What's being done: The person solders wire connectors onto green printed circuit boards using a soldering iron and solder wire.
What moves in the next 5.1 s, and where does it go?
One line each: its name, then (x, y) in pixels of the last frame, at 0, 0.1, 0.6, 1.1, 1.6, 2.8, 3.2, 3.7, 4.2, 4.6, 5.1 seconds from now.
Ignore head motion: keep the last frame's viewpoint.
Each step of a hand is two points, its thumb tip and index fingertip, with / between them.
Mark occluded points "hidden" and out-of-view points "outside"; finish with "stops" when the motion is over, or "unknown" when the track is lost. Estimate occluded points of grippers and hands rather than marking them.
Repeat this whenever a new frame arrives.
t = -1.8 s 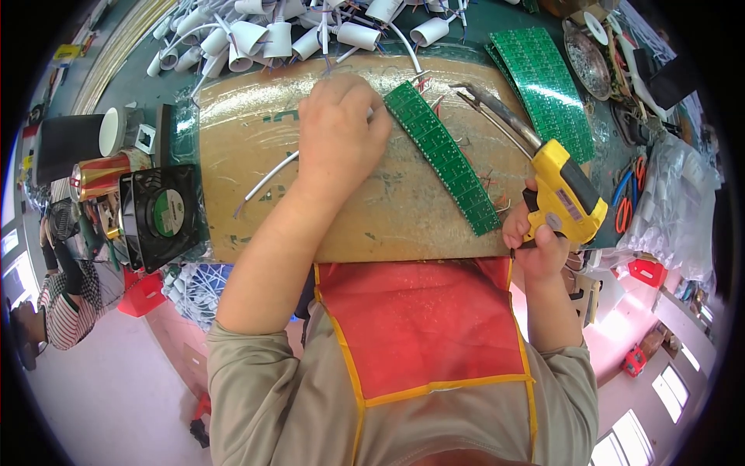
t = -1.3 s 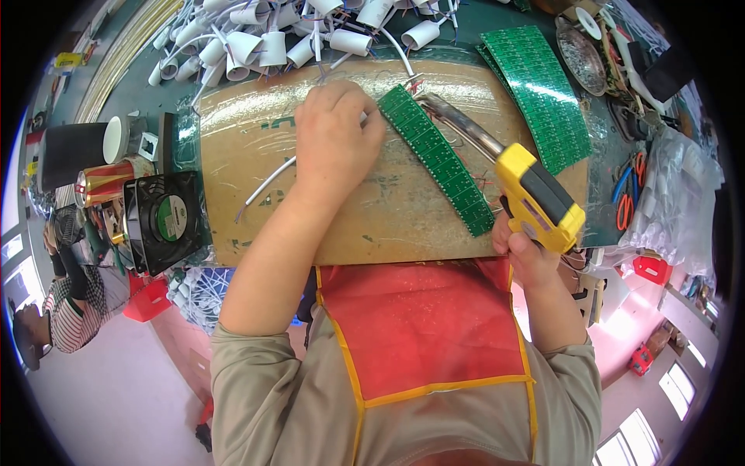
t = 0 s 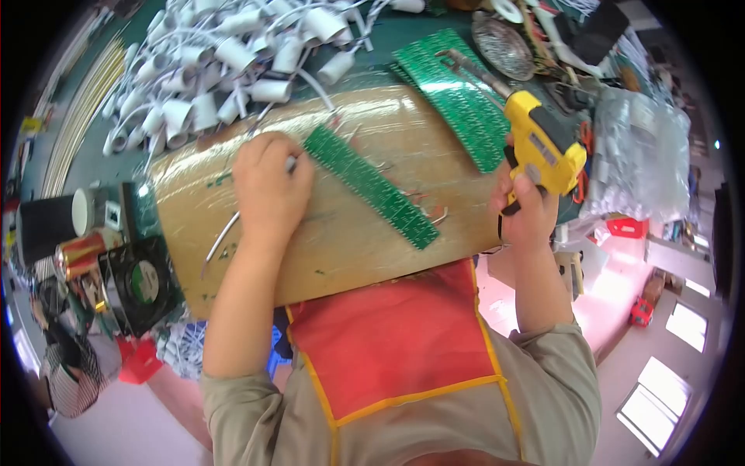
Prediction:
yellow soldering gun: (538, 140) (575, 135) (548, 151) (497, 187) hidden (498, 191) (497, 190) (457, 204) (431, 190) (433, 187) (431, 184)
white lamp socket with cable: (290, 164) (289, 164) (290, 163) (291, 162) (281, 169) (281, 169) (281, 169) (283, 160) (282, 151) stops
white lamp socket with cable: hidden hidden hidden hidden hidden (341, 257) (329, 230) (316, 200) (304, 172) (306, 171) hidden
left hand: (299, 157)/(294, 155) (296, 157)/(292, 155) (300, 157)/(295, 156) (301, 156)/(297, 153) (272, 126)/(253, 114) (329, 275)/(337, 244) (328, 239)/(333, 225) (308, 174)/(303, 168) (306, 163)/(303, 159) stops
right hand: (516, 176)/(509, 139) (548, 160)/(543, 133) (531, 183)/(513, 145) (483, 230)/(462, 184) unknown

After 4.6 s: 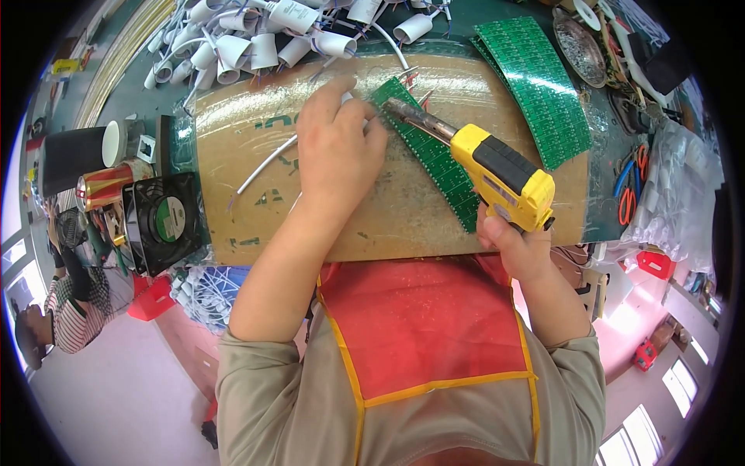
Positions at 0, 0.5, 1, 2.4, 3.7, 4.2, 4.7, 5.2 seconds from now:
yellow soldering gun: (495, 170) (493, 167) (494, 167) (495, 162) (509, 163) (520, 166) (516, 168) (512, 168)
right hand: (477, 224)/(480, 202) (478, 222)/(479, 201) (477, 221)/(479, 194) (479, 213)/(483, 210) (494, 211)/(486, 182) (506, 217)/(491, 171) (498, 219)/(490, 185) (494, 220)/(489, 195)

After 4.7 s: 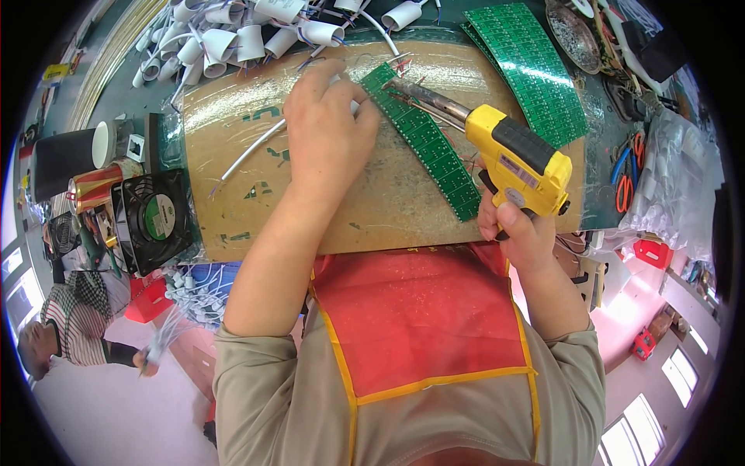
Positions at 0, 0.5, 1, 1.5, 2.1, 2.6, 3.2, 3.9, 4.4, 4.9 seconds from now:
yellow soldering gun: (511, 154) (507, 154) (503, 156) (503, 156) (495, 158) (499, 160) (550, 171) (545, 180) stops
white lamp socket with cable: (335, 80) (335, 81) (336, 82) (338, 83) (339, 83) (338, 83) (340, 82) (354, 84) (367, 85) (359, 80)
white lamp socket with cable: (354, 107) (355, 107) (353, 110) (356, 114) (358, 112) (360, 110) (360, 112) (356, 114) (342, 106) (327, 97)
left hand: (362, 103)/(357, 98) (362, 103)/(357, 99) (365, 104)/(356, 95) (367, 106)/(362, 102) (369, 107)/(361, 103) (370, 106)/(362, 103) (368, 105)/(363, 99) (365, 113)/(354, 94) (341, 102)/(349, 78) (192, 60)/(188, 44)
right hand: (495, 207)/(485, 172) (490, 207)/(484, 182) (484, 209)/(482, 193) (484, 208)/(483, 196) (481, 210)/(477, 172) (481, 212)/(480, 180) (527, 218)/(513, 158) (521, 221)/(511, 166) (515, 219)/(508, 167) (514, 217)/(508, 167)

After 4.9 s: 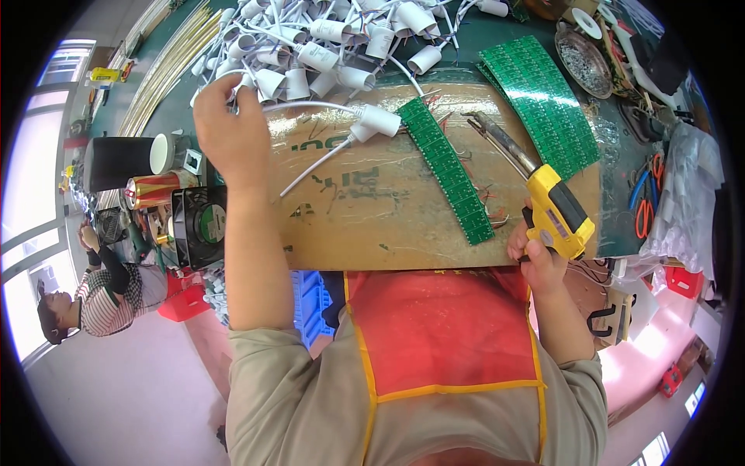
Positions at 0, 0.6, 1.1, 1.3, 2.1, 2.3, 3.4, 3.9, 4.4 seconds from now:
yellow soldering gun: (554, 206) (554, 205) (554, 205) (553, 205) (554, 205) (553, 204) (525, 153) (561, 198) (554, 217)
narrow green circuit board strip: (449, 168) (449, 168) (449, 168) (449, 168) (449, 168) (449, 168) (452, 185) (458, 198) (458, 198)
white lamp socket with cable: (381, 120) (381, 120) (381, 120) (381, 120) (381, 120) (381, 120) (398, 146) (396, 137) (396, 137)
white lamp socket with cable: hidden hidden hidden (222, 103) (371, 173) (358, 172) hidden (402, 199) (391, 185)
left hand: (247, 93)/(243, 79) (267, 93)/(262, 74) (251, 109)/(252, 80) (246, 104)/(220, 86) (381, 174)/(373, 144) (360, 175)/(361, 144) (371, 138)/(387, 121) (412, 198)/(409, 179) (408, 192)/(408, 183)
right hand: (528, 244)/(526, 197) (526, 244)/(526, 197) (526, 244)/(524, 195) (527, 244)/(524, 196) (526, 244)/(524, 195) (518, 244)/(523, 193) (508, 198)/(501, 138) (536, 245)/(535, 170) (528, 266)/(521, 218)

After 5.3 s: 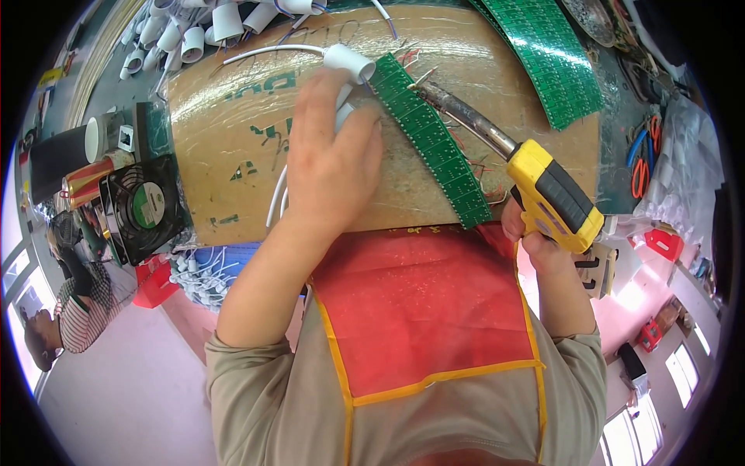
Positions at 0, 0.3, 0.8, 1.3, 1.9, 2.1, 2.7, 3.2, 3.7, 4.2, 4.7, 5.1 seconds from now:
yellow soldering gun: (547, 190) (535, 188) (527, 191) (531, 192) (531, 189) (530, 189) (541, 189) (543, 183) (543, 181) (542, 182) (537, 175) (534, 174)
white lamp socket with cable: (343, 116) (336, 114) (347, 110) (356, 111) (361, 109) hidden hidden hidden (341, 115) hidden hidden hidden
left hand: (372, 122)/(373, 110) (369, 118)/(367, 110) (373, 113)/(377, 106) (375, 115)/(379, 107) (384, 117)/(381, 110) (385, 117)/(380, 110) (383, 115)/(380, 109) (382, 115)/(380, 108) (372, 125)/(372, 100) (362, 130)/(372, 108) (370, 120)/(379, 94) (374, 108)/(376, 95)
right hand: (519, 245)/(511, 200) (508, 242)/(499, 194) (503, 243)/(499, 201) (507, 241)/(499, 197) (509, 240)/(502, 192) (509, 242)/(502, 194) (515, 241)/(508, 194) (522, 237)/(509, 210) (520, 233)/(509, 212) (517, 233)/(508, 220) (508, 229)/(502, 214) (508, 227)/(503, 207)

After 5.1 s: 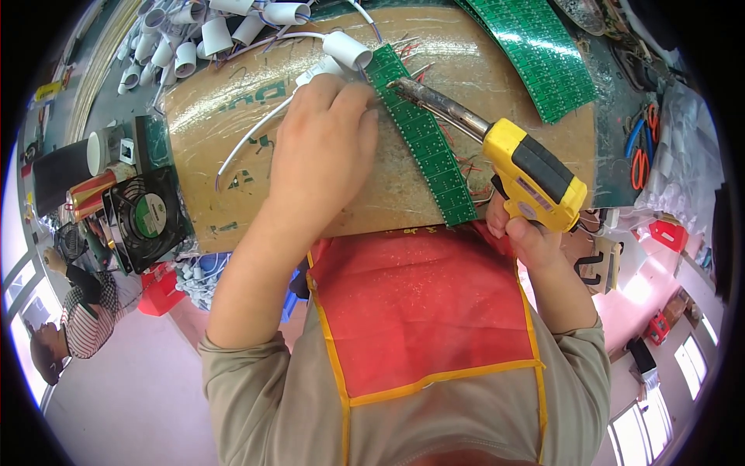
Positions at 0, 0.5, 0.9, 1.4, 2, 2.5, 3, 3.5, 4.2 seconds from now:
yellow soldering gun: (527, 170) (522, 170) (524, 169) (517, 168) (515, 168) (540, 162) (550, 154) (553, 157) (557, 159)
white lamp socket with cable: hidden hidden (353, 96) hidden hidden hidden hidden (357, 102) (390, 86)
left hand: (362, 113)/(364, 99) (368, 101)/(362, 96) (364, 90)/(358, 86) (367, 91)/(362, 89) (366, 90)/(361, 88) (366, 89)/(359, 89) (365, 89)/(358, 89) (368, 96)/(360, 79) (359, 68)/(395, 48)
right hand: (503, 225)/(497, 205) (498, 226)/(493, 168) (497, 223)/(495, 204) (491, 222)/(492, 196) (491, 219)/(493, 191) (518, 223)/(501, 155) (532, 209)/(506, 141) unknown

